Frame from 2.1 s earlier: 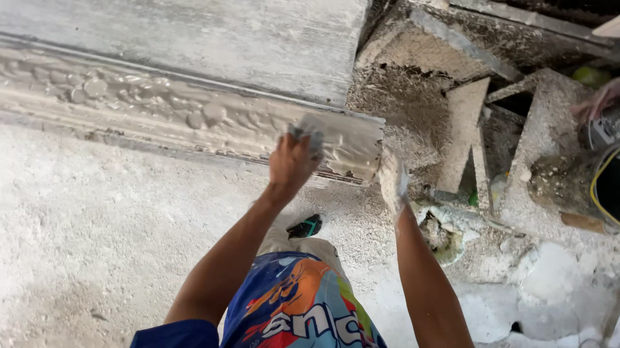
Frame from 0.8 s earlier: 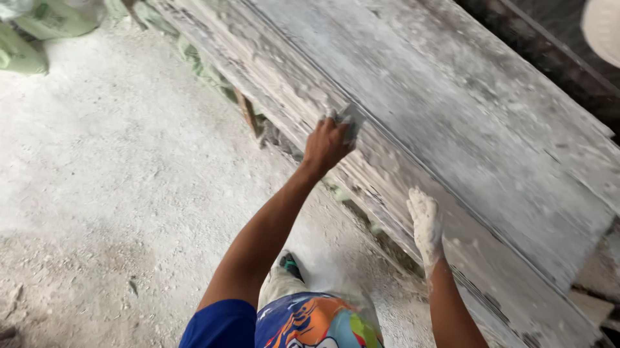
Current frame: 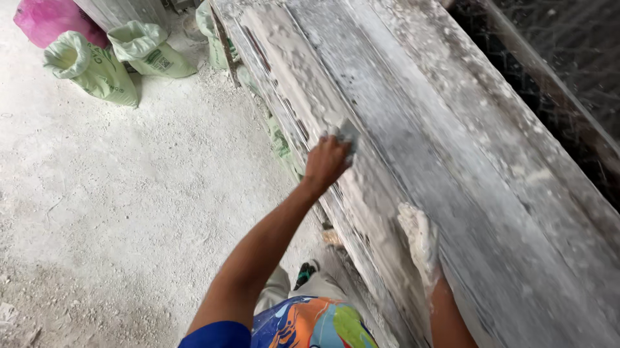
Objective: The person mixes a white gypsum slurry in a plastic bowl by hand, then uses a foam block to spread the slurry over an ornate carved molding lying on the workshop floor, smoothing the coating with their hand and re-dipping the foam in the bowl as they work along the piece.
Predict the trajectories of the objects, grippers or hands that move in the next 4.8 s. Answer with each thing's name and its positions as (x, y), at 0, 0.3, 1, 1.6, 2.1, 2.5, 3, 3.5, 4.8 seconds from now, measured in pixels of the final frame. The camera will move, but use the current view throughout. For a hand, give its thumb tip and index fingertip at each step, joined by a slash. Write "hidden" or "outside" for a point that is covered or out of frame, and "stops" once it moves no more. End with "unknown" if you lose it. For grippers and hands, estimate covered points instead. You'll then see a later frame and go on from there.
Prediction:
small gray plastic scoop: (346, 137) (291, 55) outside outside outside outside stops
left hand: (352, 160)/(351, 156) (311, 111)/(312, 94) (272, 80)/(272, 71) (274, 85)/(272, 82) (295, 53)/(289, 40) (284, 54)/(283, 53) (285, 119)/(273, 100) (291, 114)/(282, 99) (290, 115)/(281, 98)
right hand: (423, 213)/(406, 205) (388, 162)/(375, 159) (330, 88)/(330, 98) (343, 104)/(336, 114) (332, 63)/(324, 72) (333, 26)/(327, 39) (316, 60)/(306, 57) (299, 48)/(286, 46) (313, 38)/(293, 44)

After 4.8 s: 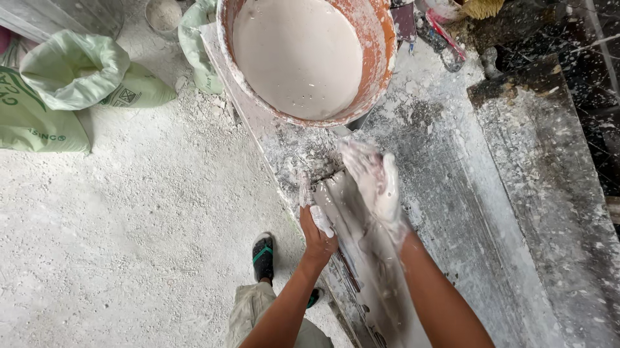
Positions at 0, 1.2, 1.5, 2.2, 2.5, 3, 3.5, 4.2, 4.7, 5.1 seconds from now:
left hand: (331, 218)/(324, 204) (334, 221)/(326, 203) (341, 220)/(332, 208) (359, 259)/(348, 241) (381, 305)/(370, 291) outside outside outside outside outside
right hand: (391, 156)/(353, 144) (410, 167)/(380, 148) (374, 178)/(363, 155) (381, 236)/(376, 210) (403, 286)/(397, 264) outside outside outside outside outside

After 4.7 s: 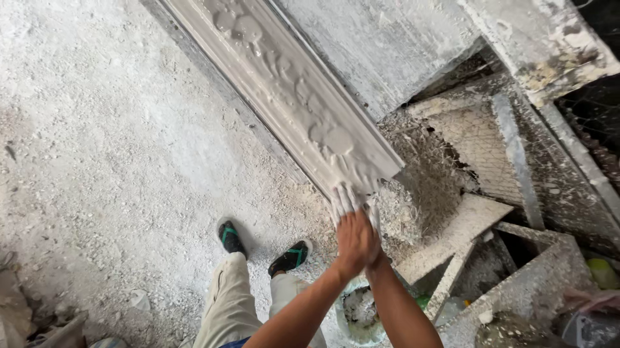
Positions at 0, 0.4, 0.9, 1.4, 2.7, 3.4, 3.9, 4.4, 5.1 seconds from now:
left hand: (373, 226)/(360, 206) (387, 269)/(392, 276) (258, 164)/(295, 160) (193, 117)/(229, 116) (280, 179)/(295, 163) (291, 194)/(300, 183) (318, 201)/(325, 195) (329, 205)/(336, 200) (327, 204)/(330, 202)
right hand: (363, 203)/(341, 200) (417, 191)/(415, 195) (318, 36)/(317, 53) (381, 115)/(373, 132) (416, 150)/(402, 155) (396, 152)/(387, 143) (384, 160)/(376, 154) (395, 156)/(387, 149) (408, 135)/(386, 137)

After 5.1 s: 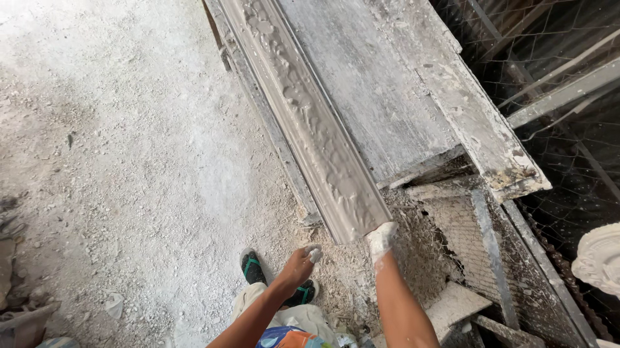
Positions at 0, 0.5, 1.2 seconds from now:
left hand: (322, 250)/(324, 251) (335, 231)/(342, 232) (329, 232)/(330, 235)
right hand: (402, 209)/(384, 207) (387, 206)/(388, 204) (382, 208)/(383, 207)

